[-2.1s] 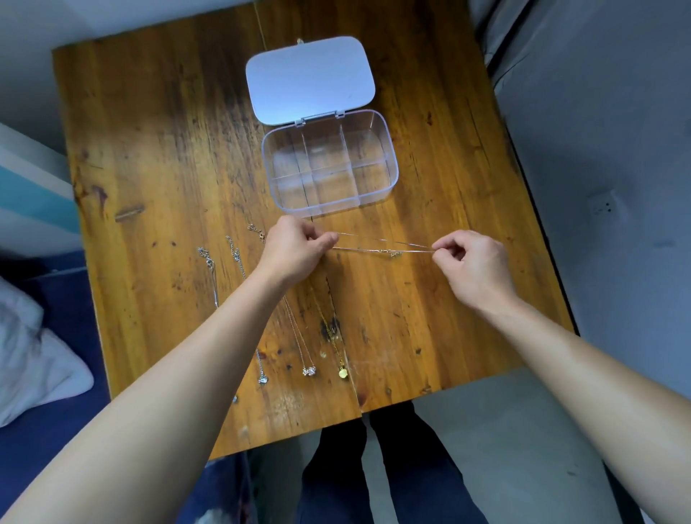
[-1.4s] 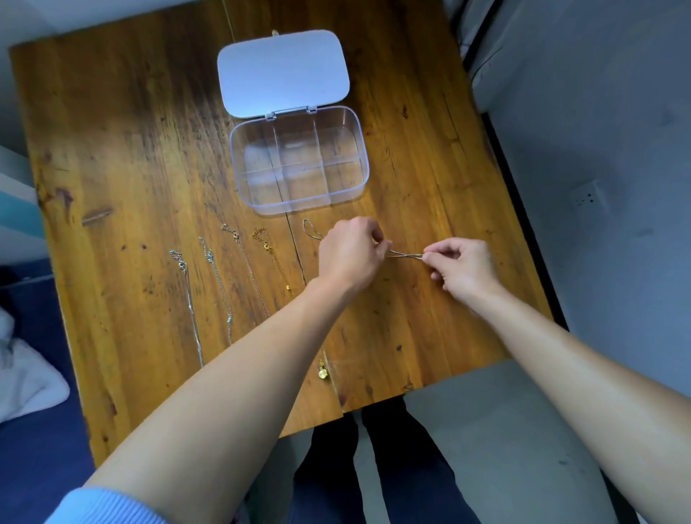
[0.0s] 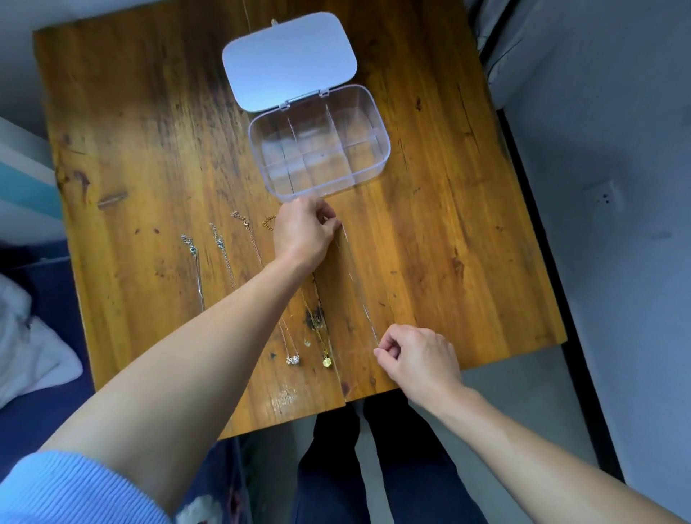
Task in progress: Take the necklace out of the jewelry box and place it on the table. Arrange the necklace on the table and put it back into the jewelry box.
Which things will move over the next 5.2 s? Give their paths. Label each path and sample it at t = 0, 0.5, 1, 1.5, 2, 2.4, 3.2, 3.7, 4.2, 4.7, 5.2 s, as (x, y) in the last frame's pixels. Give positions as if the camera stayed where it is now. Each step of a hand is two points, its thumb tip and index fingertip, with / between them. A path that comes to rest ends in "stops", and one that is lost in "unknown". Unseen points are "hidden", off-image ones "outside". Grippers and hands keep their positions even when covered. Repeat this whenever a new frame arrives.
thin silver necklace with small pendant: (227, 265) (227, 265) (227, 265) (162, 311) (186, 300) (217, 181) (249, 118) (269, 154) (281, 149) stops
fine necklace with sparkly cluster pendant: (260, 259) (260, 259) (260, 259) (260, 259) (260, 259) (260, 259) (260, 259) (260, 259) (260, 259) (264, 292) (235, 227)
left hand: (338, 217)/(334, 217) (210, 235)/(208, 251) (183, 248)/(181, 255) (215, 243)/(212, 245) (195, 235)/(192, 238) (203, 189)/(198, 196) (247, 165)/(248, 164) (198, 195)/(197, 191) (156, 288)/(152, 289) (177, 324)/(160, 297) (173, 311)/(165, 296)
right hand: (377, 347)/(386, 354) (330, 331)/(340, 331) (216, 372)/(246, 364) (230, 361)/(246, 364) (275, 323)/(268, 318) (307, 137)/(303, 136) (254, 74)/(253, 79) (269, 137)/(265, 137) (248, 279)/(259, 268) (271, 294)/(269, 288) (262, 217)/(250, 222)

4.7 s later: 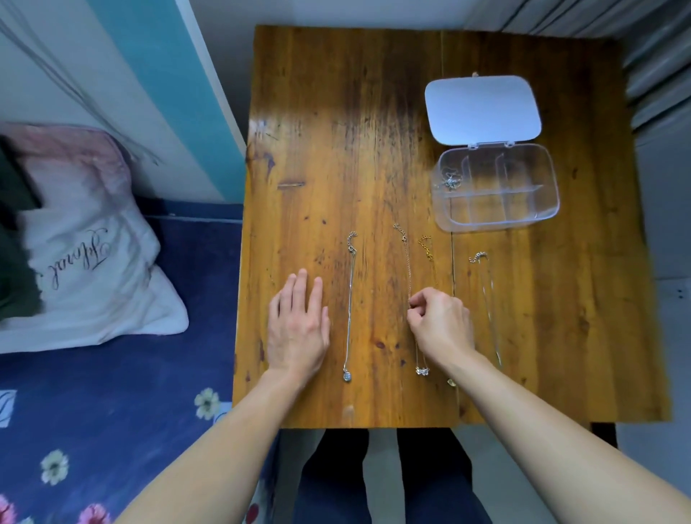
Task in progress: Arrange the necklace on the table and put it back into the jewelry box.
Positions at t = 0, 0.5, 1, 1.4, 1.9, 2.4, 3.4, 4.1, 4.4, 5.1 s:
fine necklace with sparkly cluster pendant: (411, 303) (437, 243) (578, 118) (546, 147) (504, 179) (492, 182) stops
silver necklace with bluish pendant: (349, 307) (349, 307) (349, 307) (349, 307) (349, 307) (349, 307) (349, 307) (377, 262) (425, 229) (464, 211)
left hand: (322, 310)/(312, 281) (325, 297)/(316, 282) (441, 194)/(422, 186) (446, 194)/(431, 187) (447, 194)/(432, 185) (446, 194)/(431, 185) (371, 289)/(342, 295) (379, 268)/(373, 273) (431, 195)/(426, 200) (476, 188)/(481, 191)
right hand: (418, 306)/(412, 300) (464, 241)/(452, 242) (611, 83)/(599, 78) (558, 108)/(553, 110) (506, 159)/(504, 165) (496, 182)/(491, 184) (434, 280)/(438, 264) (424, 304)/(437, 282) (431, 296)/(439, 278) (549, 199)/(546, 193)

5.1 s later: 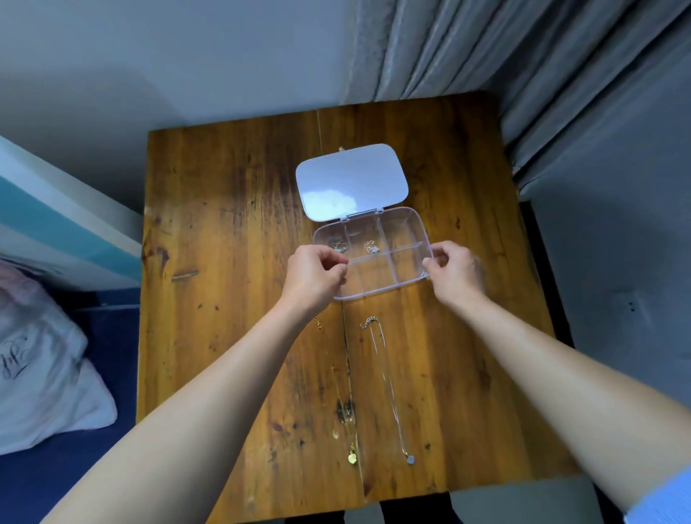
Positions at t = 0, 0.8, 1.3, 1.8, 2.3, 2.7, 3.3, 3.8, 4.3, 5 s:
silver necklace with round disc pendant: (389, 384) (389, 384) (389, 384) (389, 384) (389, 384) (389, 384) (389, 384) (389, 384) (389, 384) (406, 400)
silver necklace with bluish pendant: (341, 283) (326, 287) stops
gold necklace with round pendant: (337, 389) (337, 389) (337, 389) (336, 369) (377, 294) (369, 281) (361, 282) (369, 282) stops
left hand: (340, 265)/(347, 265) (319, 272)/(308, 266) (318, 272)/(312, 278) (318, 272)/(313, 277) (318, 271)/(314, 278) (318, 271)/(314, 277) (317, 272)/(313, 280) (316, 271)/(313, 277) (317, 290)/(313, 304) (383, 321)/(381, 327)
right hand: (427, 257)/(427, 249) (404, 293)/(405, 289) (325, 394)/(342, 391) (352, 376)/(355, 385) (384, 271)/(377, 266) (379, 269)/(370, 265) (346, 262)/(355, 271) (366, 264)/(367, 277) (395, 403)/(407, 405) (426, 450)/(421, 442)

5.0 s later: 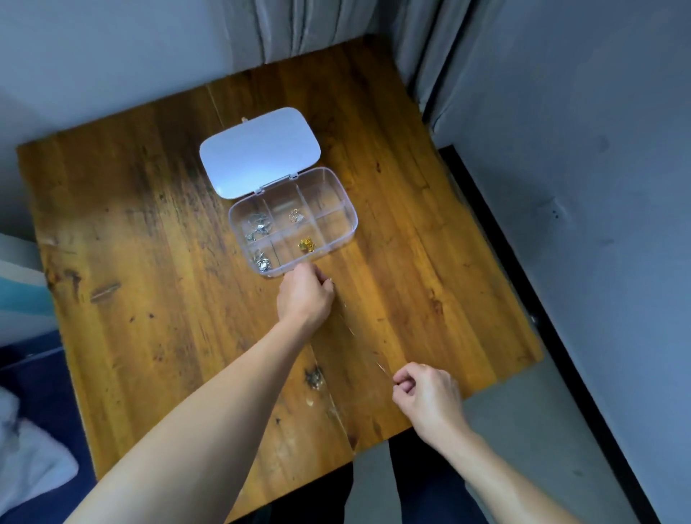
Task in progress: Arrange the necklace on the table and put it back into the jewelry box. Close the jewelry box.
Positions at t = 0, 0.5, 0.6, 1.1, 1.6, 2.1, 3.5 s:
silver necklace with round disc pendant: (362, 340) (438, 254) (437, 244) (438, 241) (441, 252) stops
left hand: (328, 279)/(328, 285) (404, 192)/(406, 195) (406, 186)/(409, 188) (410, 181)/(403, 177) (251, 172)/(239, 175) (223, 180)/(217, 179) (236, 239)/(209, 222)
right hand: (399, 385)/(393, 380) (467, 307)/(462, 303) (464, 299)/(459, 294) (456, 298)/(462, 295) (376, 181)/(381, 185) (303, 135)/(305, 129) (338, 210)/(322, 182)

